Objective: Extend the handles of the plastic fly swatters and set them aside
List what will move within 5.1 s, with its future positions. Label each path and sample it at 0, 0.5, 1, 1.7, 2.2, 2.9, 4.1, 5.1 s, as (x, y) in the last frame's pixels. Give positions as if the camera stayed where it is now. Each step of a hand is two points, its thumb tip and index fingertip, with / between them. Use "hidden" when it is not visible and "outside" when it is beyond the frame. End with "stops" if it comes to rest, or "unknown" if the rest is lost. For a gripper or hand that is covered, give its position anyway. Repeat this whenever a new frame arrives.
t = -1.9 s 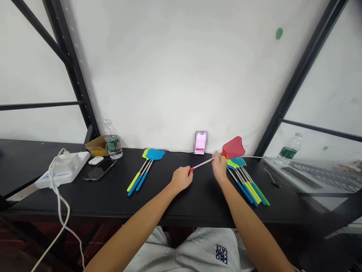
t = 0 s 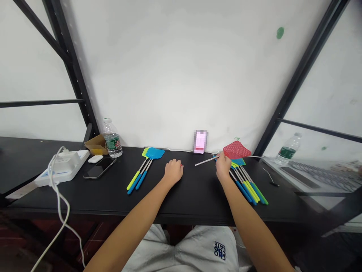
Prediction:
red fly swatter head: hidden (215, 150) (202, 158) (215, 152) (204, 160) (201, 163) stops
metal fly swatter shaft: hidden (194, 171) (184, 184) (184, 184) (184, 183) (193, 178) (186, 187) (181, 188)
left hand: (182, 166)/(180, 167) (190, 162)/(189, 166) (194, 169)/(194, 175) (195, 170)/(193, 176) (194, 169)/(192, 175) (192, 173)/(191, 175) (171, 160)/(170, 164) (171, 160)/(170, 165)

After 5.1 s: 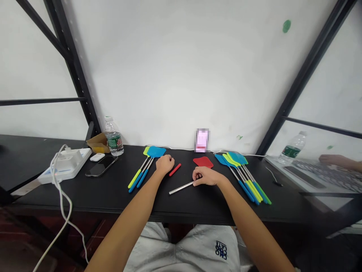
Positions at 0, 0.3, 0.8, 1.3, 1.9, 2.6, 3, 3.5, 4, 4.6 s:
red fly swatter head: (203, 162) (203, 162) (203, 162) (203, 162) (203, 162) (203, 162) (203, 162) (203, 162) (202, 162) (210, 158)
metal fly swatter shaft: (183, 187) (184, 176) (192, 163) (200, 157) (198, 159) (199, 161) (199, 162) (199, 163) (194, 156) (194, 156)
red handle grip: (175, 170) (177, 167) (176, 162) (181, 162) (181, 163) (183, 165) (184, 166) (185, 168) (183, 162) (183, 162)
left hand: (172, 159)/(172, 163) (179, 159)/(173, 164) (177, 162)/(174, 164) (181, 162)/(181, 163) (182, 163)/(182, 164) (185, 165)/(185, 166) (187, 167)/(187, 168) (190, 168)/(190, 169) (185, 162)/(185, 165) (185, 162)/(185, 165)
right hand: (194, 186)/(196, 182) (196, 179)/(196, 180) (202, 158)/(204, 165) (211, 150)/(214, 158) (209, 151)/(211, 160) (210, 151)/(212, 160) (210, 151)/(213, 160) (206, 153)/(209, 161) (204, 158)/(211, 160) (209, 157)/(212, 159)

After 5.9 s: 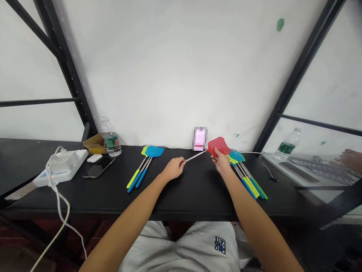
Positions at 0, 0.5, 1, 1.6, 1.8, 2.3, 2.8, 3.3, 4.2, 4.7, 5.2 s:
left hand: (185, 162)/(185, 166) (185, 163)/(185, 166) (185, 162)/(186, 166) (188, 164)/(189, 166) (187, 163)/(189, 166) (187, 164)/(189, 167) (189, 164)/(190, 166) stops
right hand: (214, 147)/(216, 149) (212, 148)/(214, 152) (211, 149)/(211, 152) (212, 148)/(210, 152) (211, 149)/(210, 153) (210, 148)/(208, 153) (205, 150)/(204, 154) (210, 148)/(209, 153) (209, 148)/(210, 154) (209, 149)/(209, 153) (207, 149)/(205, 153)

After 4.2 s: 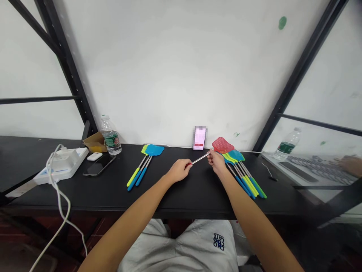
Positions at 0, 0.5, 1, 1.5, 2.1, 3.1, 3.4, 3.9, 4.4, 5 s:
red fly swatter head: (223, 145) (224, 144) (222, 142) (214, 145) (192, 132) (174, 146) (164, 149) stops
metal fly swatter shaft: (201, 158) (201, 158) (198, 156) (194, 158) (186, 148) (171, 155) (161, 155) (158, 156) (159, 156) (157, 159)
red handle grip: (188, 165) (188, 165) (187, 163) (184, 161) (181, 158) hidden hidden hidden hidden hidden
blue fly swatter: (230, 169) (230, 169) (230, 169) (230, 169) (230, 169) (229, 168) (225, 166) (222, 167) (214, 168) (212, 165)
left hand: (192, 165)/(192, 168) (192, 165)/(191, 168) (190, 164)/(190, 167) (191, 163)/(190, 167) (184, 156)/(185, 161) (171, 163)/(168, 162) (161, 164)/(158, 162) (158, 166)/(155, 161) (159, 166)/(156, 162) (162, 159)/(159, 158)
right hand: (209, 148)/(209, 153) (209, 149)/(208, 152) (207, 149)/(205, 152) (201, 152)/(198, 156) (200, 155)/(200, 160) (218, 161)/(224, 158) (218, 164)/(219, 161) (212, 162)/(217, 162) (205, 164)/(212, 169) unknown

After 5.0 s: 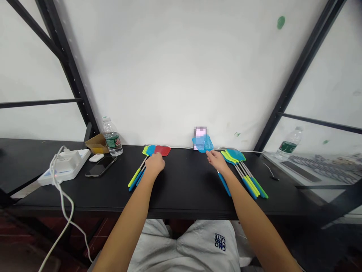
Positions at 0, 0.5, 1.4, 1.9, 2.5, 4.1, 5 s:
blue fly swatter: (212, 165) (210, 161) (202, 158) (204, 157) (201, 158) (188, 162) (189, 161)
left hand: (163, 160)/(160, 158) (202, 178)/(194, 177) (193, 168)/(191, 169) (192, 167)/(190, 168) (194, 166)/(193, 166) (192, 161)/(193, 164) (193, 160)/(192, 163)

